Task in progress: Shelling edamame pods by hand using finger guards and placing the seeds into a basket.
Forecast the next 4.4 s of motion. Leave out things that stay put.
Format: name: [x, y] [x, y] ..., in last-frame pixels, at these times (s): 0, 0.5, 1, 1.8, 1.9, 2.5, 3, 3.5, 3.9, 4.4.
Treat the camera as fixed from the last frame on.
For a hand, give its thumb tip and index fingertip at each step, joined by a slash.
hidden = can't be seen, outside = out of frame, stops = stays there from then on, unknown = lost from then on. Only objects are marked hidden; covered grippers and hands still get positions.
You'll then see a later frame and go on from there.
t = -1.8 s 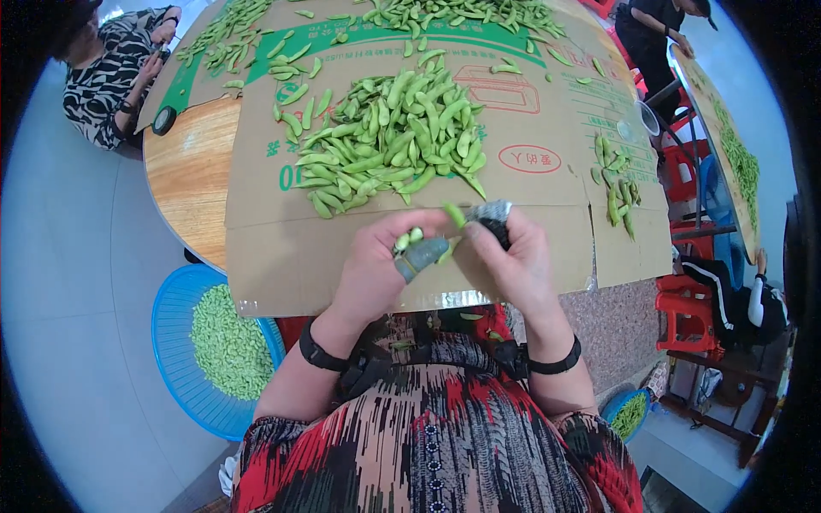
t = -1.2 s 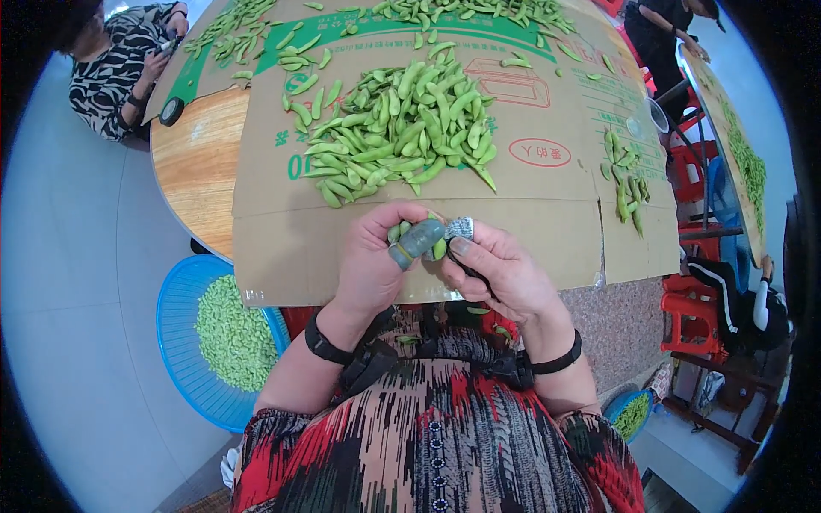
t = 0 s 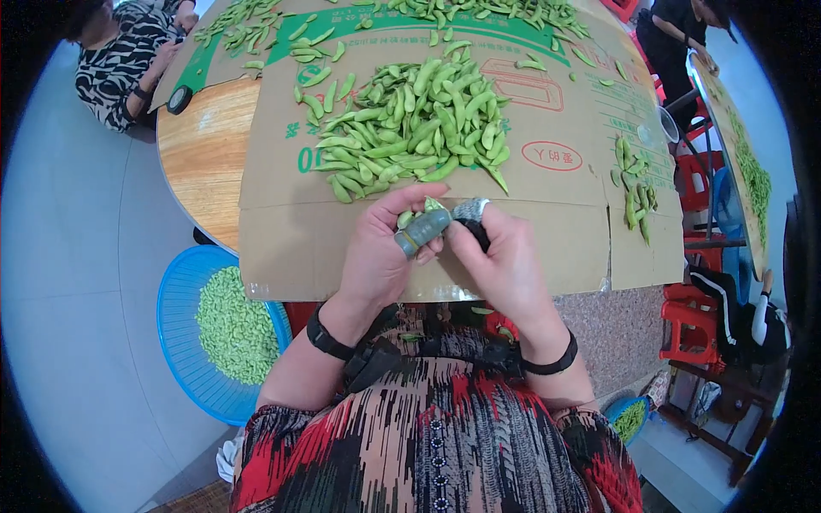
green edamame pod: [435, 212] [441, 241] hidden hidden hidden hidden hidden hidden hidden hidden
green edamame pod: hidden hidden [458, 188] [443, 191] [445, 195] [448, 197] [468, 221] [455, 247] [473, 242] [458, 241]
handful of shelled edamame beans: [405, 219] [408, 226] [411, 233] [412, 213] [412, 212] [426, 212] [445, 236] [435, 235] hidden hidden
left hand: [437, 222]/[445, 192] [416, 230]/[427, 213] [445, 238]/[451, 205] [450, 212]/[453, 199] [451, 214]/[453, 201] [464, 218]/[462, 206] [468, 238]/[466, 176] [470, 245]/[479, 181] [460, 231]/[482, 207] [457, 223]/[468, 195]
right hand: [454, 230]/[455, 230] [466, 256]/[467, 242] [481, 200]/[492, 196] [471, 225]/[453, 230] [471, 226]/[454, 232] [472, 225]/[465, 237] [491, 201]/[480, 202] [484, 209]/[482, 194] [491, 211]/[487, 196] [482, 204]/[486, 189]

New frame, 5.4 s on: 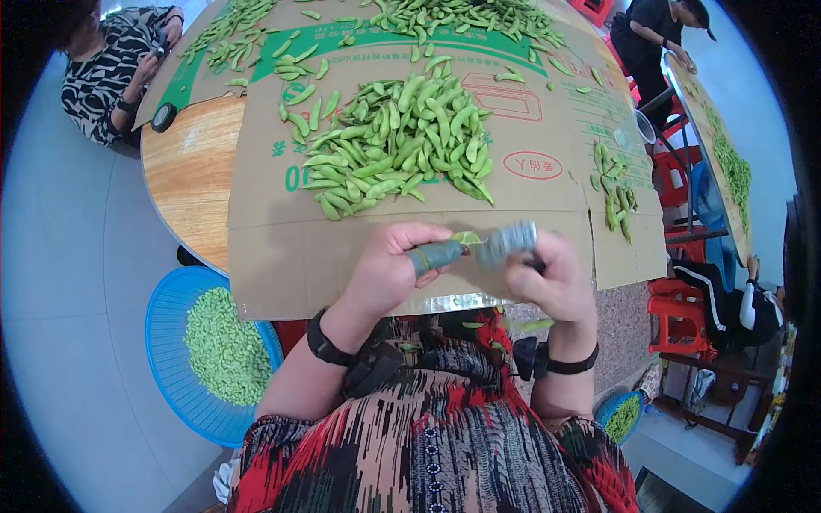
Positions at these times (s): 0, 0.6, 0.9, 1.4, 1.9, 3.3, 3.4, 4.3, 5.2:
green edamame pod: [467, 239] [429, 306] stops
green edamame pod: hidden [456, 217] [437, 250] [438, 266] [447, 243] hidden hidden hidden hidden
green edamame pod: hidden hidden [447, 189] [447, 189] [447, 189] [437, 227] [443, 235] [436, 252] [439, 254]
handful of shelled edamame beans: hidden [409, 257] [390, 239] [398, 240] [406, 241] [398, 234] [396, 236] [391, 247] [395, 236]
left hand: [447, 245]/[461, 242] [446, 264]/[449, 240] [426, 242]/[429, 226] [426, 249]/[432, 243] [434, 246]/[440, 229] [425, 239]/[429, 216] [424, 240]/[427, 216] [423, 251]/[430, 232] [428, 243]/[428, 223]
right hand: [510, 263]/[498, 239] [468, 228]/[472, 222] [454, 256]/[449, 270] [455, 253]/[434, 260] [461, 247]/[458, 250] [446, 239]/[448, 242] [442, 243]/[451, 242] [450, 245]/[444, 261] [459, 234]/[446, 249]

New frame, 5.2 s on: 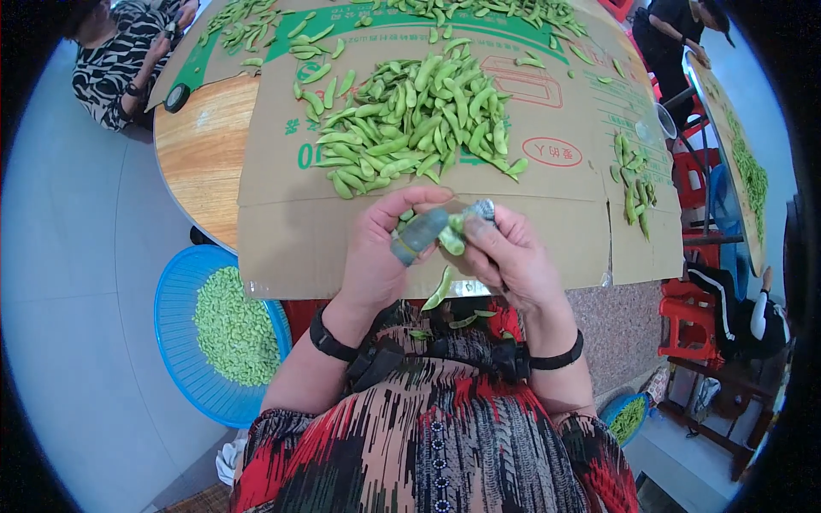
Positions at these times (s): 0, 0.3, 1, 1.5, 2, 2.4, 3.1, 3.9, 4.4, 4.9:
green edamame pod: [452, 237] [456, 250] [463, 259] [463, 260] [450, 229] hidden hidden hidden hidden hidden
green edamame pod: [517, 167] [517, 167] [517, 167] [517, 167] [517, 167] [513, 176] [419, 231] [438, 219] [484, 288] hidden
green edamame pod: hidden hidden hidden hidden hidden hidden [500, 171] [500, 171] [487, 168] [443, 214]
handful of shelled edamame beans: [407, 218] [412, 229] [420, 242] [416, 232] [411, 217] [362, 253] hidden hidden hidden hidden
left hand: [441, 226]/[442, 206] [448, 235]/[453, 204] [456, 263]/[452, 238] [453, 241]/[450, 228] [439, 218]/[447, 204] [354, 228]/[363, 213] [412, 244]/[419, 218] [449, 227]/[451, 210] [470, 277]/[497, 246] [448, 224]/[449, 218]
right hand: [473, 218]/[459, 233] [462, 217]/[447, 228] [470, 246]/[473, 262] [469, 238]/[465, 252] [474, 215]/[470, 233] [516, 204]/[514, 180] [443, 235]/[440, 238] [461, 231]/[449, 244] [504, 189]/[514, 189] [483, 227]/[465, 245]

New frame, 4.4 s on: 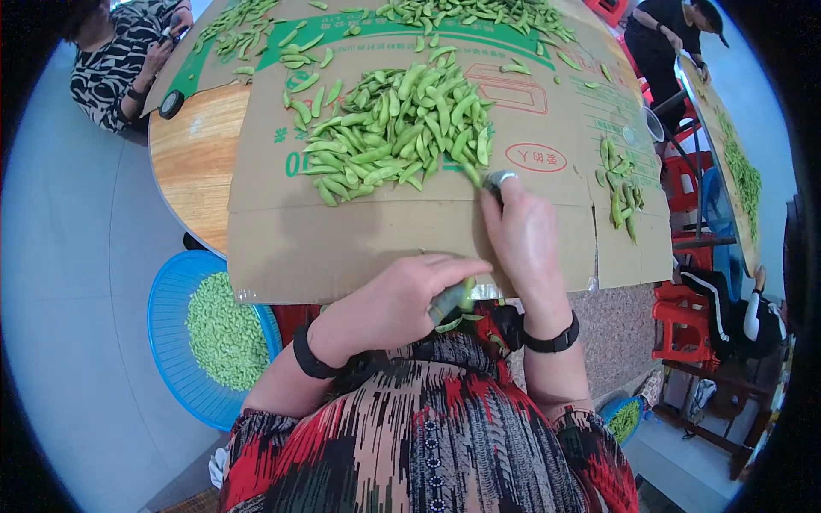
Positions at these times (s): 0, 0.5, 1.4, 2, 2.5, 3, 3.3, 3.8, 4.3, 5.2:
green edamame pod: [472, 174] [426, 220] [425, 214] [450, 290] [413, 335] hidden hidden hidden hidden hidden
green edamame pod: hidden hidden hidden [432, 178] [427, 196] [419, 221] [407, 225] [406, 233] [418, 219] [427, 278]
handful of shelled edamame beans: hidden hidden hidden hidden [407, 267] [386, 213] hidden hidden hidden [390, 218]
left hand: [454, 282]/[480, 251] [432, 229]/[433, 224] [430, 234]/[432, 214] [422, 284]/[444, 273] [406, 276]/[415, 258] [406, 220]/[410, 214] [410, 216]/[412, 205] [411, 222]/[418, 216] [414, 225]/[423, 210] [423, 226]/[434, 198]
right hand: [490, 195]/[500, 195] [466, 232]/[448, 250] [451, 225]/[441, 243] [448, 188]/[466, 187] unknown

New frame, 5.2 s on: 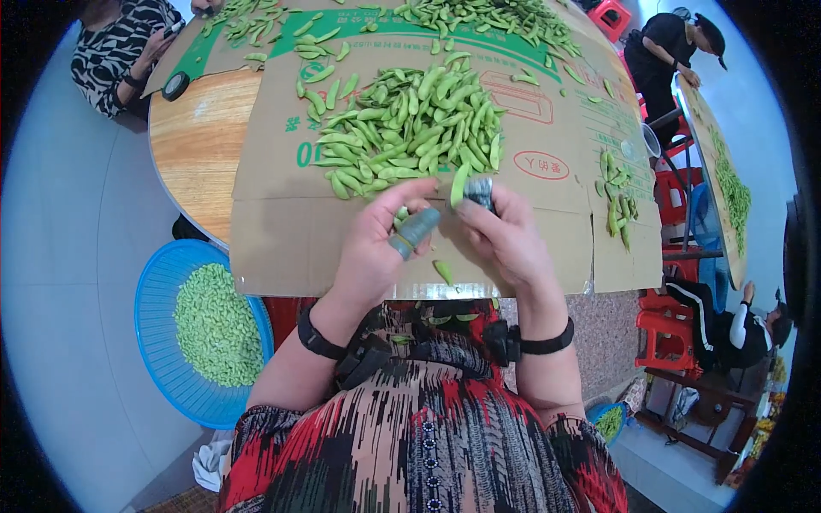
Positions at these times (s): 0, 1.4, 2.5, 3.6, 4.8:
green edamame pod: [459, 185] [424, 224] hidden hidden hidden
green edamame pod: hidden hidden [364, 210] [427, 225] hidden
left hand: [435, 225]/[445, 199] [440, 237]/[436, 210] [326, 224]/[325, 207] [418, 228]/[420, 214] [428, 234]/[437, 202]
right hand: [461, 205]/[461, 214] [454, 232]/[447, 246] [376, 225]/[396, 220] [442, 235]/[431, 240] [461, 225]/[450, 232]

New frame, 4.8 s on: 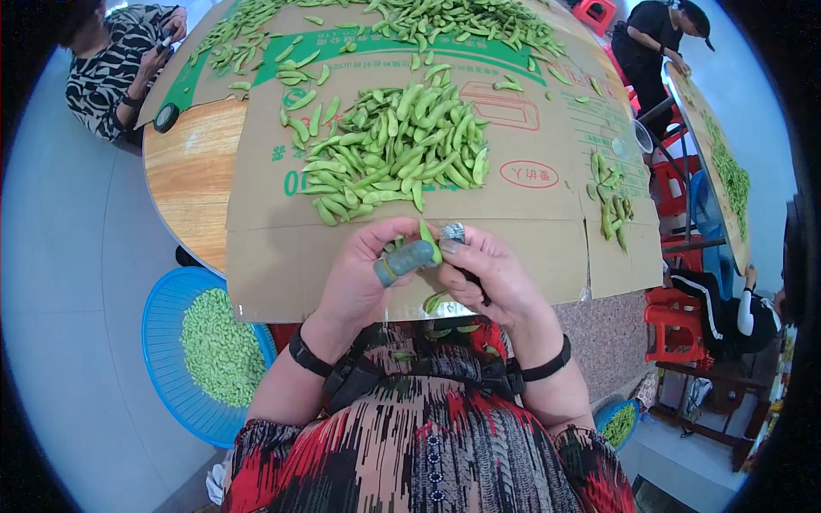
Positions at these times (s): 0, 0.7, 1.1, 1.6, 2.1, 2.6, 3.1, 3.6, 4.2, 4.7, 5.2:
green edamame pod: [430, 241] [426, 249] [414, 222] [441, 270] hidden hidden hidden hidden hidden hidden hidden
green edamame pod: [480, 167] [480, 167] [480, 167] [487, 177] [430, 249] [430, 240] [410, 235] [433, 265] hidden hidden hidden
green edamame pod: hidden hidden hidden hidden hidden hidden hidden hidden [402, 237] [414, 261] [422, 234]
handful of shelled edamame beans: [395, 245] [393, 238] [392, 234] [393, 232] [393, 231] [386, 224] [378, 218] [377, 274] hidden hidden hidden
left hand: [415, 255]/[423, 222] [413, 250]/[408, 237] [421, 243]/[425, 223] [431, 264]/[451, 251] [420, 246]/[418, 226] [424, 242]/[422, 224] [409, 222]/[409, 185] [414, 262]/[428, 233] [215, 326]/[213, 314] [398, 269]/[402, 234] [422, 241]/[414, 227]
right hand: [448, 243]/[437, 251] [445, 248]/[432, 262] [458, 223]/[454, 243] [489, 198]/[497, 205] [454, 258]/[445, 274] [443, 242]/[437, 263] [436, 211]/[431, 222] [443, 231]/[436, 235] [401, 257]/[428, 251] [429, 263]/[422, 274] [449, 258]/[436, 272]

